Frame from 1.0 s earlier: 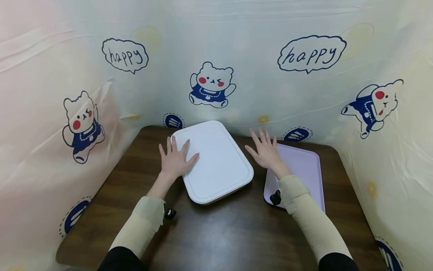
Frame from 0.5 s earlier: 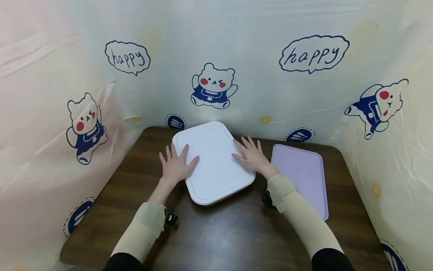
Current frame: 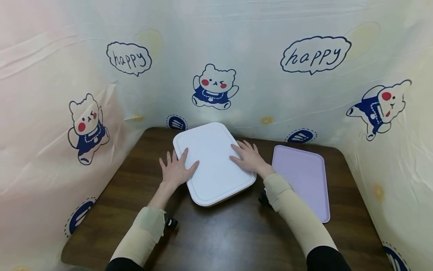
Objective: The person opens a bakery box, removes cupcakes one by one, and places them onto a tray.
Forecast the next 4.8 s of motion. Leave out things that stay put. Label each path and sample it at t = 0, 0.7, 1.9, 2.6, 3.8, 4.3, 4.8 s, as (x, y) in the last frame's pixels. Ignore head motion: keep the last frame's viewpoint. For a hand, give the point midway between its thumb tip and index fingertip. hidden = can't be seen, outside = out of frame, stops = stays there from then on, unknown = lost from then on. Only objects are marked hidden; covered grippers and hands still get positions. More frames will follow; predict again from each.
white box lid: (214, 163) (216, 162) (222, 161) (228, 162) (233, 163) stops
yellow bakery box: (214, 169) (216, 167) (222, 166) (228, 167) stops
left hand: (185, 155) (187, 154) (197, 150) (204, 149) stops
right hand: (224, 151) (227, 151) (237, 156) (244, 159) (257, 154) (252, 152) (252, 154)

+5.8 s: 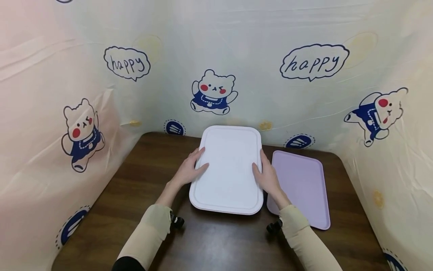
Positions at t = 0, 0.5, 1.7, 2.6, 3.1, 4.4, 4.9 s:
white box lid: (229, 168) (222, 170) (170, 169) (161, 174) (162, 178) (168, 174) (167, 174)
left hand: (200, 156) (197, 163) (146, 164) (141, 168) (145, 170) (151, 165) (154, 159)
right hand: (251, 156) (239, 158) (185, 158) (177, 166) (179, 173) (183, 176) (179, 157)

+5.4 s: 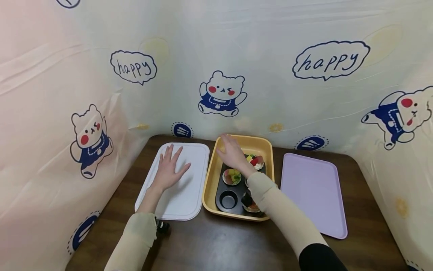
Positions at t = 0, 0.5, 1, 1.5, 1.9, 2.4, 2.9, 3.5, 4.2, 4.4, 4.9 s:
cream cupcake with red and yellow fruit: (256, 162) (256, 162) (256, 162) (254, 161) (254, 160) (254, 161) (254, 161) (257, 154) (259, 153) (259, 151) (265, 148)
left hand: (178, 156) (195, 158) (210, 176) (214, 187) stops
right hand: (211, 141) (226, 141) (237, 150) (243, 159) (245, 161) (246, 162) (244, 160) (247, 153) (250, 152) (249, 151) (254, 147)

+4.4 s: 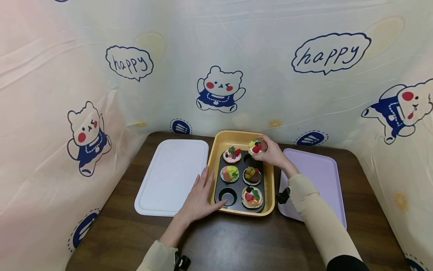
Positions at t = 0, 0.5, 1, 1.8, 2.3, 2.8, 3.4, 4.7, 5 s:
cream cupcake with red and yellow fruit: (258, 148) (264, 144) (274, 146) (294, 155) (305, 158) (317, 161) (326, 165) stops
right hand: (248, 147) (253, 144) (264, 145) (287, 154) (297, 158) (309, 161) (319, 164) (322, 165) (323, 164)

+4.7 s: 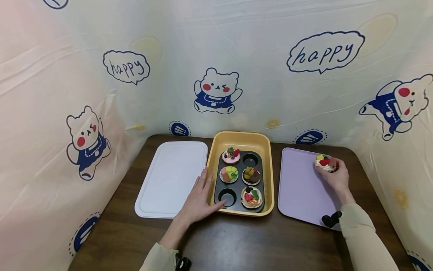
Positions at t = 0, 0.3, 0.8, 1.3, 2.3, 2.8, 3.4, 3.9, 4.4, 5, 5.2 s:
chocolate cupcake with yellow topping: (251, 175) (251, 175) (251, 175) (251, 175) (251, 175) (251, 175) (252, 176) (251, 175) (251, 170) (254, 166) (254, 166)
right hand: (321, 164) (322, 163) (323, 155) (302, 153) (251, 169) (243, 175) (244, 178) (243, 178) (242, 169) (243, 167) (243, 165)

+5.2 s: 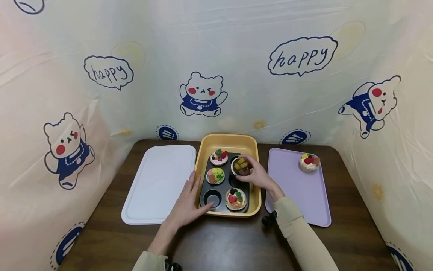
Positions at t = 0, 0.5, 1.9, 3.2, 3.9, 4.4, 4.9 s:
chocolate cupcake with yellow topping: (242, 167) (240, 166) (275, 157) (281, 158) stops
right hand: (231, 167) (231, 167) (266, 156) (274, 157) (274, 158) (275, 154) (264, 161)

